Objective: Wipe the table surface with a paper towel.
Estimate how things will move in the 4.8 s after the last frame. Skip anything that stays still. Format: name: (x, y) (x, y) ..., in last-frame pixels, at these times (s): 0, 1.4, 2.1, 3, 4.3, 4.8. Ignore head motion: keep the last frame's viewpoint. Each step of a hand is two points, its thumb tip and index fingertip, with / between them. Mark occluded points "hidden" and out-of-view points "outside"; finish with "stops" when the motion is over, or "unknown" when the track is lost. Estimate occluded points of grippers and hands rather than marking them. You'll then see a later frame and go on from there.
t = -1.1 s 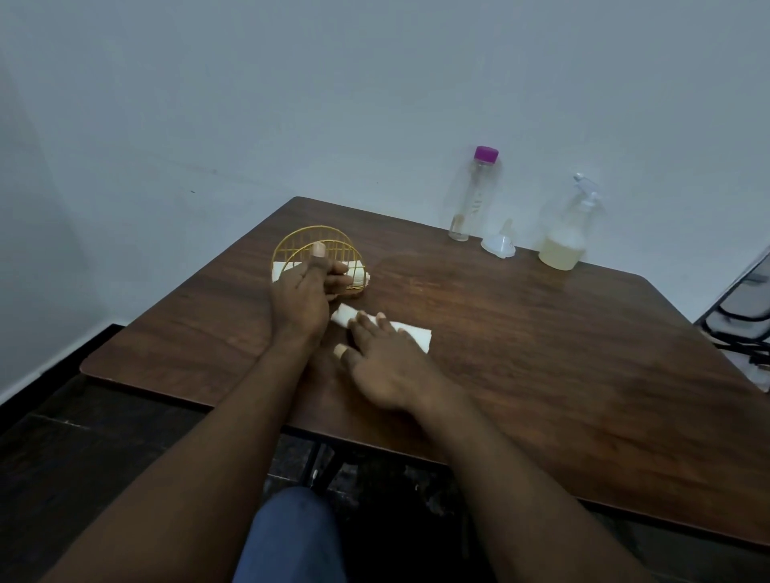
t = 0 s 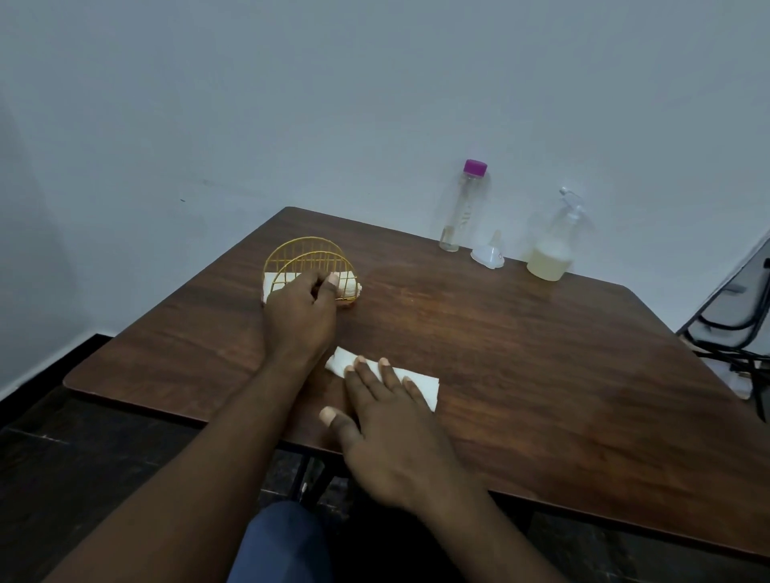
folded white paper towel: (384, 377) (384, 275) (354, 311) (380, 418) (527, 367) (466, 305)
gold wire napkin holder with paper towels: (312, 274) (302, 253) (296, 254) (327, 286) (418, 285) (395, 253)
left hand: (330, 272)/(335, 283) (297, 260)/(278, 274) (295, 259)/(273, 267) (316, 294)/(291, 297) (403, 291)/(386, 290) (383, 259)/(362, 244)
right hand: (328, 406)/(347, 360) (344, 278)/(359, 272) (314, 326)/(325, 303) (312, 462)/(338, 394) (489, 375)/(488, 349) (434, 312)/(436, 297)

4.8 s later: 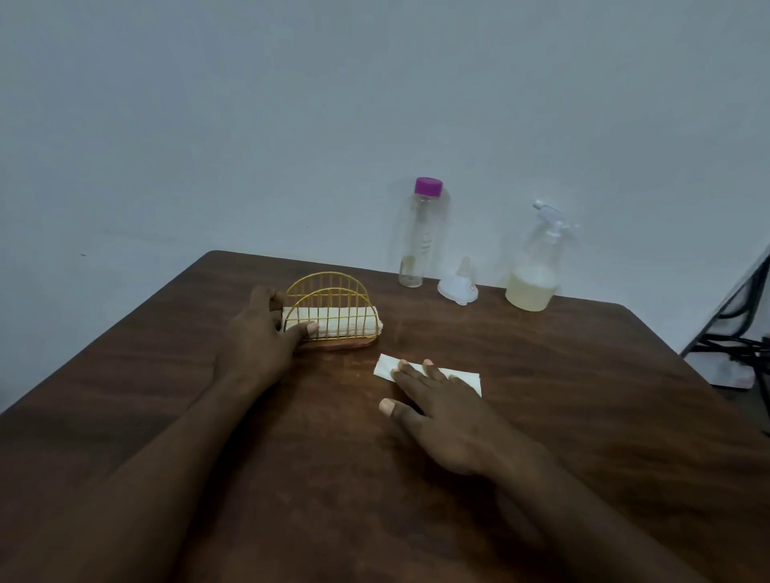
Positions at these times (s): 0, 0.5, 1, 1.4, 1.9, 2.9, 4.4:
folded white paper towel: (428, 376) (403, 326) (393, 314) (394, 327) (433, 458) outside outside
gold wire napkin holder with paper towels: (331, 313) (329, 271) (337, 256) (337, 258) (337, 258) (337, 258) hidden
left hand: (316, 322)/(285, 305) (319, 278)/(291, 261) (323, 257)/(303, 248) (328, 280)/(292, 262) (390, 423)/(385, 412) outside outside
right hand: (384, 397)/(390, 364) (363, 338)/(373, 319) (353, 327)/(363, 307) (356, 338)/(363, 320) (387, 512)/(386, 440) outside outside

